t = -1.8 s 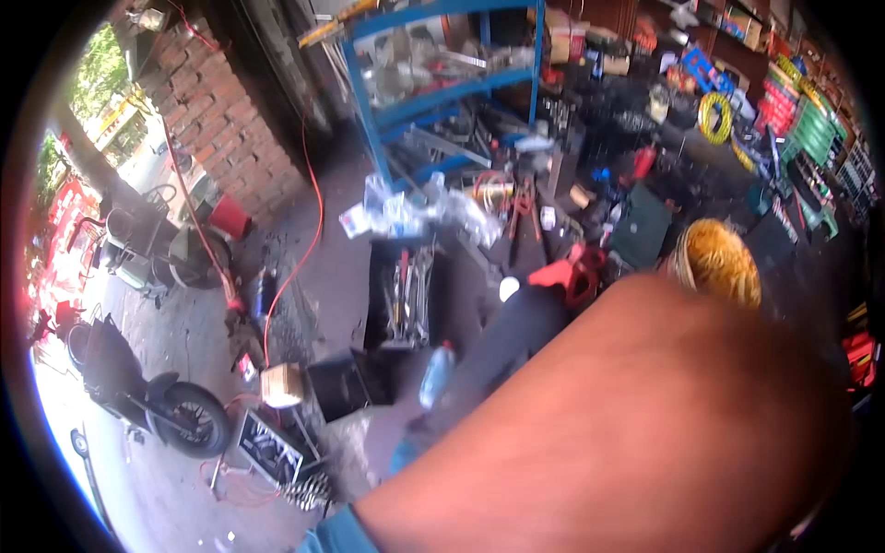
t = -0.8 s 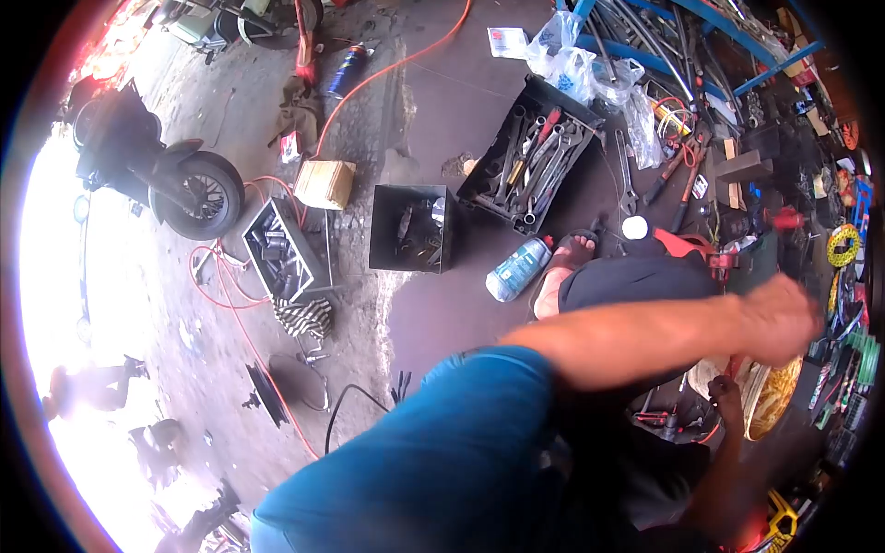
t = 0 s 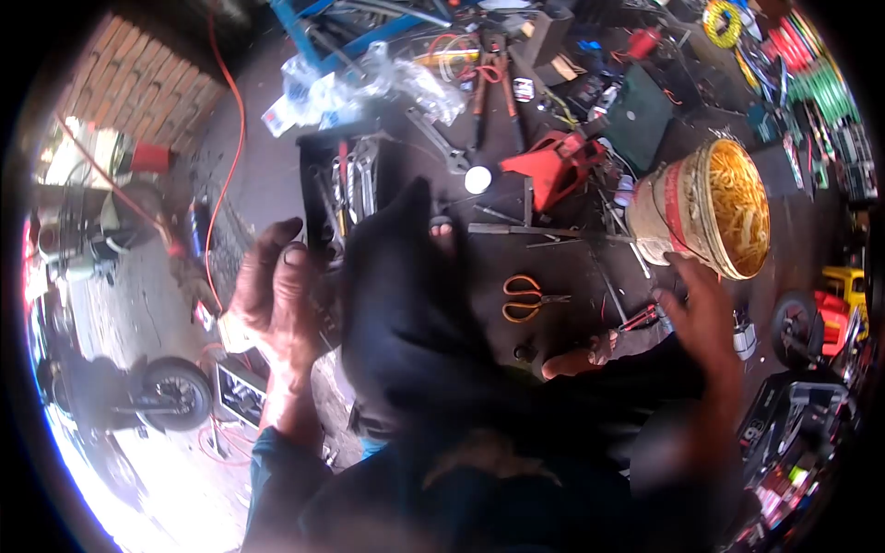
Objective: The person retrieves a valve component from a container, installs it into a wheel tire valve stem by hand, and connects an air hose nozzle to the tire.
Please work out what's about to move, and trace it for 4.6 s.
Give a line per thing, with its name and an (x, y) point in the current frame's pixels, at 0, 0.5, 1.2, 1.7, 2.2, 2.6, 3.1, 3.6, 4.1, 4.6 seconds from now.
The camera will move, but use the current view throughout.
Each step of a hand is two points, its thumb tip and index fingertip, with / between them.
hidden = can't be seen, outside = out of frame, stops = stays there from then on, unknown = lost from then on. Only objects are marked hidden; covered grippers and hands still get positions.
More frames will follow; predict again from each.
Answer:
left hand: (306, 252)/(305, 231) (558, 227)/(574, 202) (622, 42)/(563, 75) (76, 269)/(104, 282) (64, 308)/(108, 303) outside/(152, 9) unknown
right hand: (662, 295)/(672, 263) (644, 309)/(647, 276) (746, 339)/(732, 308) (824, 433)/(810, 434) (847, 383)/(831, 385) (869, 301)/(857, 315) outside outside outside outside

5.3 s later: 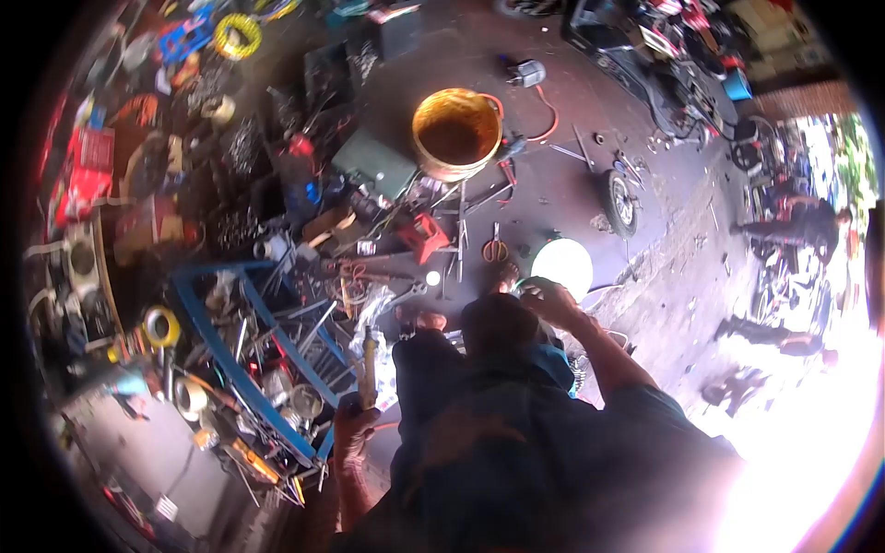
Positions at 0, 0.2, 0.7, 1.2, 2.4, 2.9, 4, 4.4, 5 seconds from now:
yellow air nozzle gun: (368, 376) (413, 335) (495, 255) (523, 220) (562, 113) (654, 111) (671, 94) (670, 98) (662, 95)
left hand: (375, 413)/(363, 399) (419, 374)/(405, 363) (496, 292)/(484, 291) (521, 253)/(507, 252) (562, 123)/(546, 116) (656, 118)/(646, 110) (672, 98)/(666, 93) (673, 104)/(662, 96) (665, 102)/(649, 88)
right hand: (523, 294)/(526, 283) (700, 241)/(700, 220) (849, 287)/(855, 277) (838, 270)/(844, 265) (816, 212)/(819, 197) (827, 205)/(829, 202) (830, 184)/(830, 184) (830, 182)/(830, 182) (759, 189)/(754, 192)

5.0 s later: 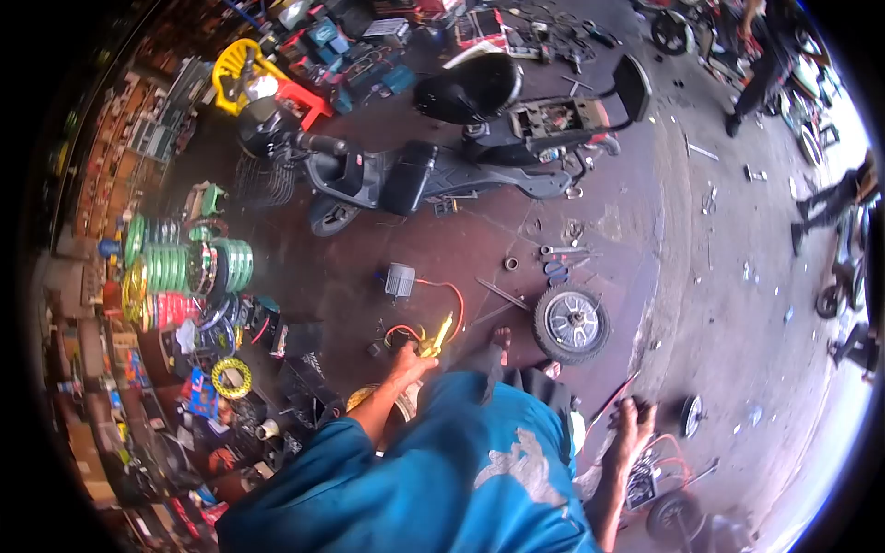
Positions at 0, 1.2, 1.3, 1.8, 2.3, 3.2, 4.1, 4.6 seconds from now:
yellow air nozzle gun: (434, 340) (420, 333) (422, 328) (468, 318) (453, 319) (571, 289) (568, 299) (569, 298)
left hand: (436, 363)/(418, 347) (415, 353)/(408, 345) (415, 347)/(408, 339) (456, 339)/(448, 326) (439, 334)/(435, 318) (568, 304)/(566, 289) (557, 310)/(563, 295) (557, 305)/(565, 293)
right hand: (632, 405)/(632, 404) (570, 469)/(577, 466) (562, 474)/(567, 471) (547, 484)/(541, 479) (526, 474)/(529, 472) (576, 438)/(584, 437) (548, 467)/(550, 470) (566, 491)/(565, 494)

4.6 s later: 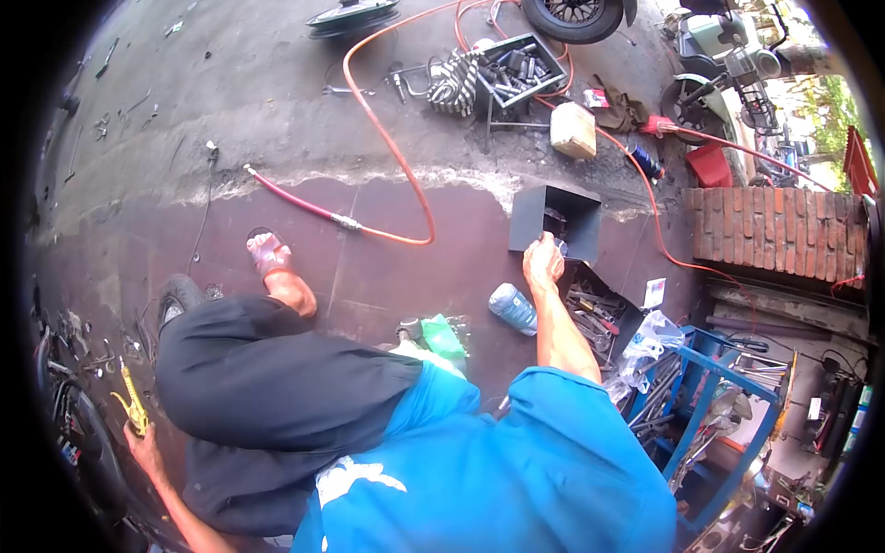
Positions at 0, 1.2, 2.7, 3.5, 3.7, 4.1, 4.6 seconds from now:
yellow air nozzle gun: (134, 406) (149, 434) stops
square black parts box: (555, 223) (418, 276) (396, 279) stops
left hand: (147, 425)/(132, 416) (163, 453)/(150, 445) (167, 460)/(154, 451) stops
right hand: (530, 241)/(541, 237) (409, 299)/(421, 260) (412, 296)/(409, 262) (411, 271)/(418, 252) (412, 297)/(414, 293) (411, 305)/(413, 305) (418, 297)/(407, 280)

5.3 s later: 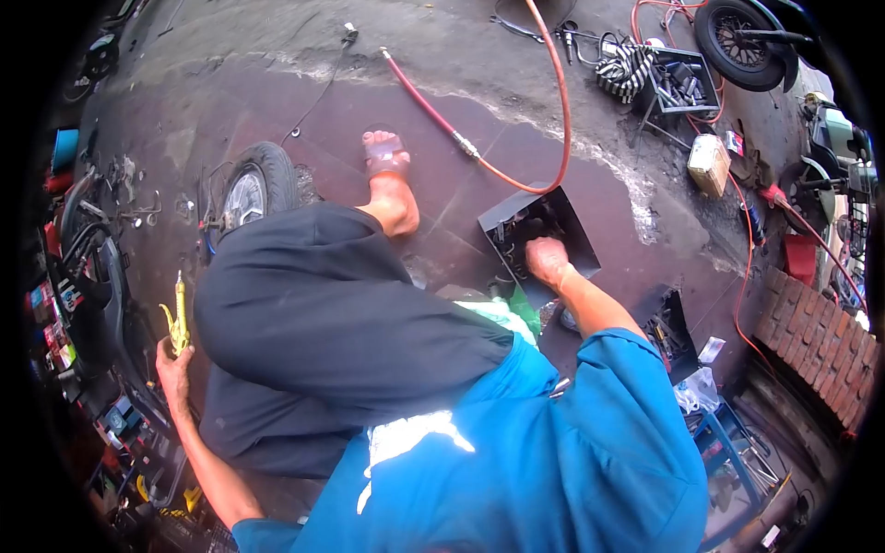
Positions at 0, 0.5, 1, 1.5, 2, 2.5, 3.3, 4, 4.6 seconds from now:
yellow air nozzle gun: (178, 324) (181, 319) (170, 323) (231, 345) (281, 340) stops
small metal valve piece: hidden hidden hidden hidden (199, 245) (207, 284) (241, 283) stops
left hand: (187, 348)/(176, 334) (190, 346)/(170, 334) (182, 351)/(163, 345) (244, 353)/(241, 359) (277, 342)/(273, 341) (207, 292)/(205, 282) (238, 294)/(234, 285) (237, 289)/(233, 280) (238, 289)/(237, 278)
right hand: (529, 259)/(533, 259) (531, 261)/(532, 262) (534, 249)/(538, 246) (561, 134)/(558, 133) (189, 239)/(200, 235) (204, 276)/(210, 275) (251, 270)/(248, 266) stops

